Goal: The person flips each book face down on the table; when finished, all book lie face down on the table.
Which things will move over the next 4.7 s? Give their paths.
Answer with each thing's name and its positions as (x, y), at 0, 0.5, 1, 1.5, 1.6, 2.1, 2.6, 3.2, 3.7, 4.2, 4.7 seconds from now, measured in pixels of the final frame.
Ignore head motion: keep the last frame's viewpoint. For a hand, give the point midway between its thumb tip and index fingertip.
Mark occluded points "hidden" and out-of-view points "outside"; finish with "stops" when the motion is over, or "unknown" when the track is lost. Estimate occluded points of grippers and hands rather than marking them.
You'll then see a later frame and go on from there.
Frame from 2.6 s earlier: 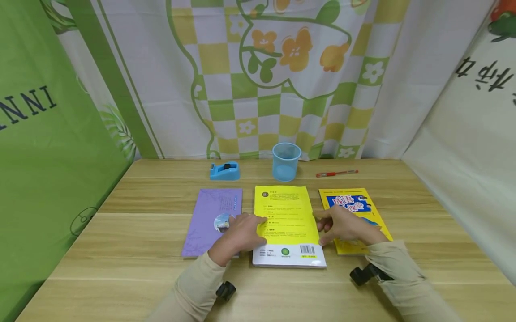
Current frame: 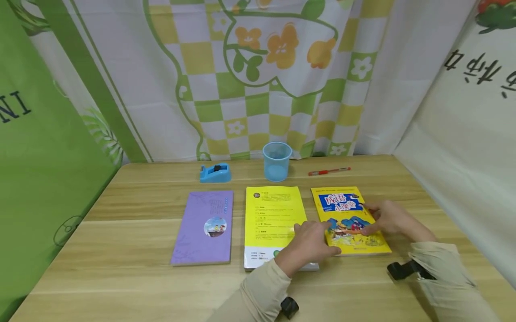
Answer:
left hand: (340, 236) (342, 239) (347, 237) (345, 231) (343, 231) (333, 222) (339, 210) (348, 212) stops
right hand: (363, 218) (364, 218) (364, 218) (362, 218) (362, 218) (353, 216) (345, 212) (349, 202) stops

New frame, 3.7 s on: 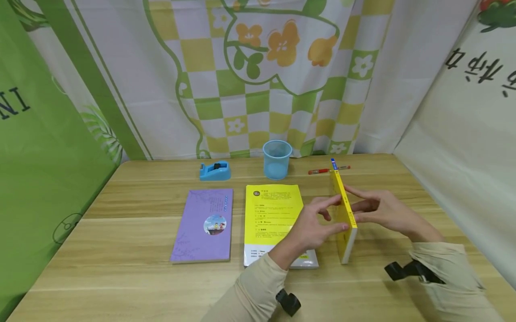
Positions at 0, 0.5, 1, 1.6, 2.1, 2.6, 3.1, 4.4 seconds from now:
left hand: (349, 210) (348, 210) (348, 211) (350, 212) (355, 221) (353, 231) (353, 231) (348, 222)
right hand: (350, 200) (349, 201) (349, 201) (352, 199) (358, 199) (363, 201) (364, 199) (351, 198)

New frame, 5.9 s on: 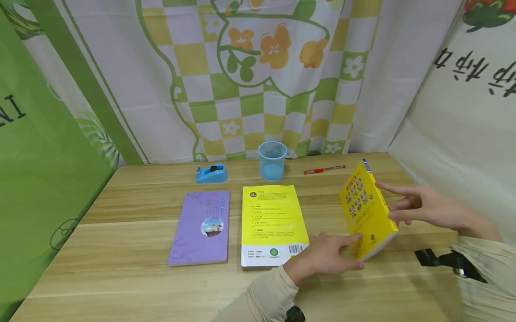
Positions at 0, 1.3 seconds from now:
yellow book with colorful cartoon cover: (368, 211) (350, 214)
left hand: (366, 246) (340, 238)
right hand: (383, 195) (378, 215)

